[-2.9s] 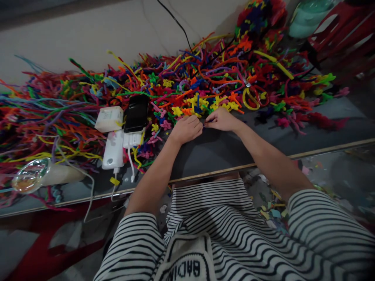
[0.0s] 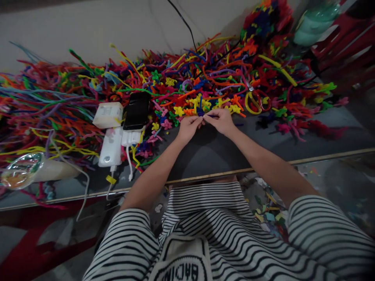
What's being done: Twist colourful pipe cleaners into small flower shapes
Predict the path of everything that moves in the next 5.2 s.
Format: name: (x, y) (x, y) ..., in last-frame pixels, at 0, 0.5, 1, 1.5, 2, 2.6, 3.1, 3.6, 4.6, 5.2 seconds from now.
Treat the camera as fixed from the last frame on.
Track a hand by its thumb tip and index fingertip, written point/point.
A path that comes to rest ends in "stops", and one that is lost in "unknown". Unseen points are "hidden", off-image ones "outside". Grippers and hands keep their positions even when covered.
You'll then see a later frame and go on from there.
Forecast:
dark blue pipe cleaner: (201, 114) (202, 113) (201, 113) (200, 112) (200, 113) (205, 117) (201, 114) (201, 115) (202, 118) (203, 125)
left hand: (205, 115)/(203, 124) (194, 104)/(200, 118) (202, 113)/(198, 120) (196, 111)/(198, 114) (199, 116)/(198, 118) (206, 121)/(203, 118) (203, 116)/(199, 115) (197, 113)/(198, 110) (199, 120)/(198, 125) (200, 124)/(202, 124)
right hand: (203, 116)/(203, 119) (202, 111)/(203, 116) (201, 117)/(202, 121) (202, 113)/(202, 118) (202, 119)/(200, 122) (204, 112)/(206, 118) (203, 118)/(200, 120) (201, 119)/(204, 122) (205, 123)/(203, 124) (204, 127)/(205, 128)

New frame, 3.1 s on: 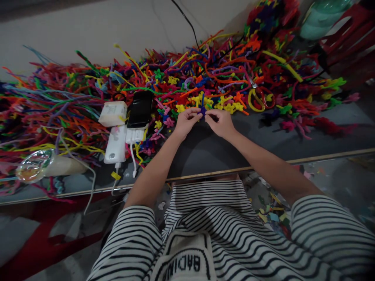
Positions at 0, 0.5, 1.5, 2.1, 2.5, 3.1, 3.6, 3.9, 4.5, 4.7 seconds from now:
dark blue pipe cleaner: (203, 112) (203, 113) (204, 116) (204, 122) (205, 119) (204, 116) (203, 117) (204, 117) (207, 115) (208, 117)
left hand: (205, 113)/(201, 112) (198, 110)/(200, 107) (201, 117)/(200, 122) (202, 121)/(204, 122) (205, 120)/(203, 124) (201, 116)/(202, 119) (201, 116)/(202, 121) (202, 119)/(202, 122) (205, 119)/(205, 120) (209, 121)/(208, 119)
right hand: (204, 115)/(202, 118) (202, 116)/(206, 120) (207, 121)/(205, 122) (205, 124)/(207, 126) (206, 121)/(207, 123) (207, 117)/(207, 119) (206, 118)/(207, 120) (206, 118)/(207, 120) (212, 110)/(210, 110) (207, 110)/(207, 113)

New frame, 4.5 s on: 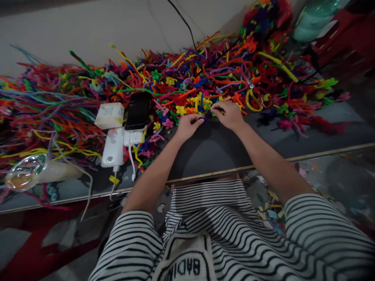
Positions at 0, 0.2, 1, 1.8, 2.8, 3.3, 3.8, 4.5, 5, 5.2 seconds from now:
left hand: (204, 119)/(204, 121) (208, 121)/(208, 119) (197, 110)/(198, 108) (201, 123)/(199, 126) (202, 119)/(202, 120) (198, 113)/(197, 118) (207, 120)/(204, 119) (200, 112)/(197, 117) (199, 113)/(201, 110) (200, 119)/(203, 118)
right hand: (211, 110)/(209, 111) (206, 110)/(206, 114) (203, 114)/(204, 118) (205, 125)/(204, 126) (205, 121)/(206, 122) (209, 111)/(205, 113) (205, 111)/(205, 115) (202, 121)/(198, 119) (203, 114)/(206, 120) (204, 123)/(208, 127)

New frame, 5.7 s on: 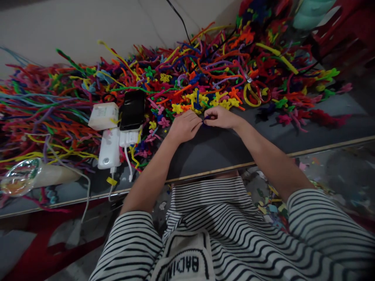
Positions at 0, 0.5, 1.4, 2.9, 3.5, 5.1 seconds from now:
left hand: (201, 123)/(200, 126) (200, 116)/(201, 116) (198, 118)/(200, 119) (200, 115)/(199, 114) (202, 115)/(200, 116) (201, 119)/(199, 125)
right hand: (204, 123)/(209, 124) (204, 117)/(205, 119) (202, 120)/(203, 121) (200, 114)/(202, 116) (199, 115)/(204, 119) (201, 106)/(204, 108)

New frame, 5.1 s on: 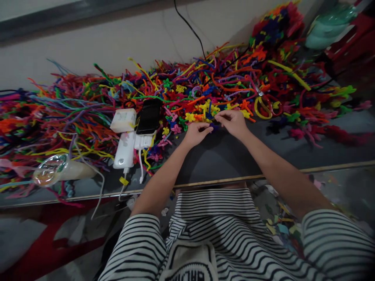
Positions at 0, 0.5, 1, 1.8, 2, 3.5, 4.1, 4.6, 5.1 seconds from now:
dark blue pipe cleaner: (214, 125) (207, 117) (208, 121) (209, 117) stops
left hand: (212, 127)/(209, 133) (209, 119)/(202, 127) (207, 120)/(206, 119) (209, 123)/(207, 121) (208, 121)/(207, 122) (208, 120)/(208, 124) (210, 117)/(207, 125) (211, 124)/(211, 126) (206, 115)/(205, 123)

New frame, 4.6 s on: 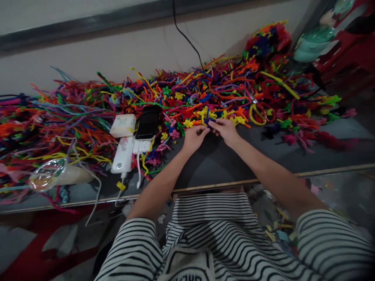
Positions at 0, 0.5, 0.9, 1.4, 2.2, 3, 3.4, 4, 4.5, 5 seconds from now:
left hand: (209, 129)/(208, 131) (204, 121)/(203, 128) (209, 127)/(208, 131) (206, 124)/(204, 132) (207, 124)/(205, 131) (209, 128)/(207, 130) (205, 127)/(206, 126) (206, 127)/(206, 126) (207, 125)/(207, 125) (200, 120)/(202, 119)

